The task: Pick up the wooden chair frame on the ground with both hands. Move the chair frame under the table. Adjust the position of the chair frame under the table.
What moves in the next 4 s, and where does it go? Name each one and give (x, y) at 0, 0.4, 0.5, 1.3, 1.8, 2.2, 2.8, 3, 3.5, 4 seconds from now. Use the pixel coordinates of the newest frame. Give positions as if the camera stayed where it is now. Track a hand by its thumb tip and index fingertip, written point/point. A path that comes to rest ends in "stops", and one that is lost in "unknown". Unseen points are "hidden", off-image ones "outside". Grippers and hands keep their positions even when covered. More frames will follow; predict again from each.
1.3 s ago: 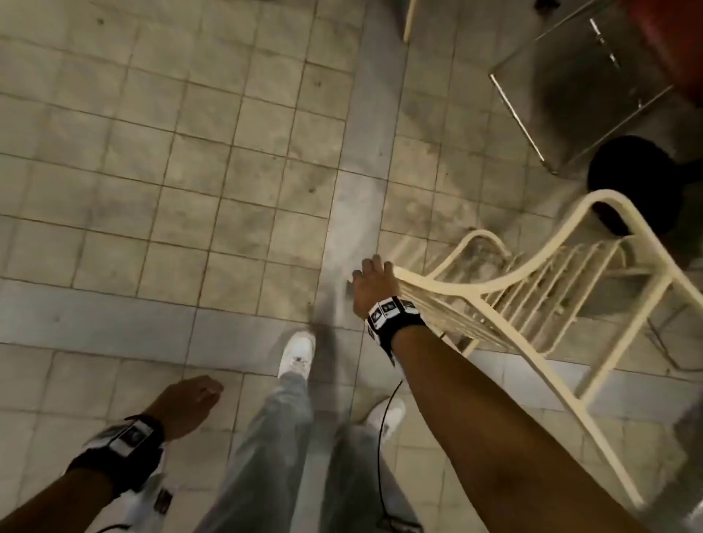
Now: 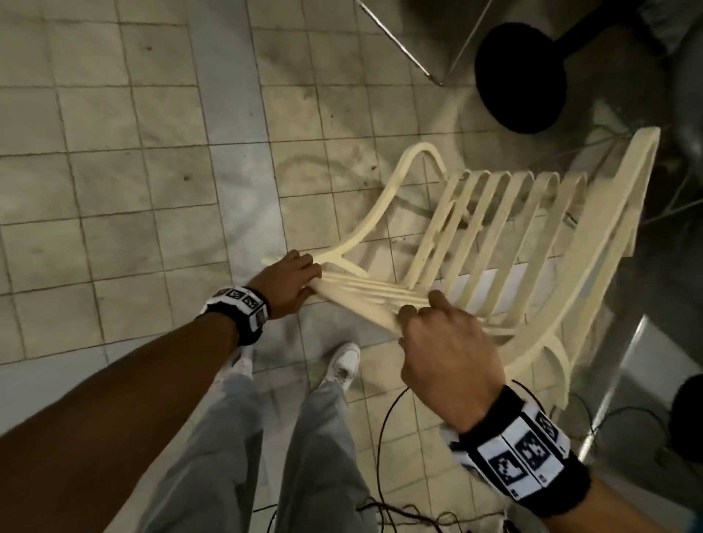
pale wooden slatted chair: (489, 264) (568, 316) (585, 332) (605, 398) (635, 340) (665, 202) (702, 90) outside outside outside
left hand: (316, 291)/(316, 282) (401, 357)/(388, 339) (421, 377)/(409, 356) (515, 471)/(488, 421) (539, 381)/(511, 344) (587, 236)/(550, 213) (627, 110)/(601, 99) (652, 86)/(613, 74) (644, 75)/(628, 67) (662, 59)/(638, 52)
right hand: (415, 359)/(416, 345) (585, 481)/(599, 454) (610, 503)/(632, 482) (575, 515)/(591, 502) (605, 430)/(606, 418) (643, 302)/(649, 302) (681, 189)/(682, 200) outside/(695, 181) outside outside

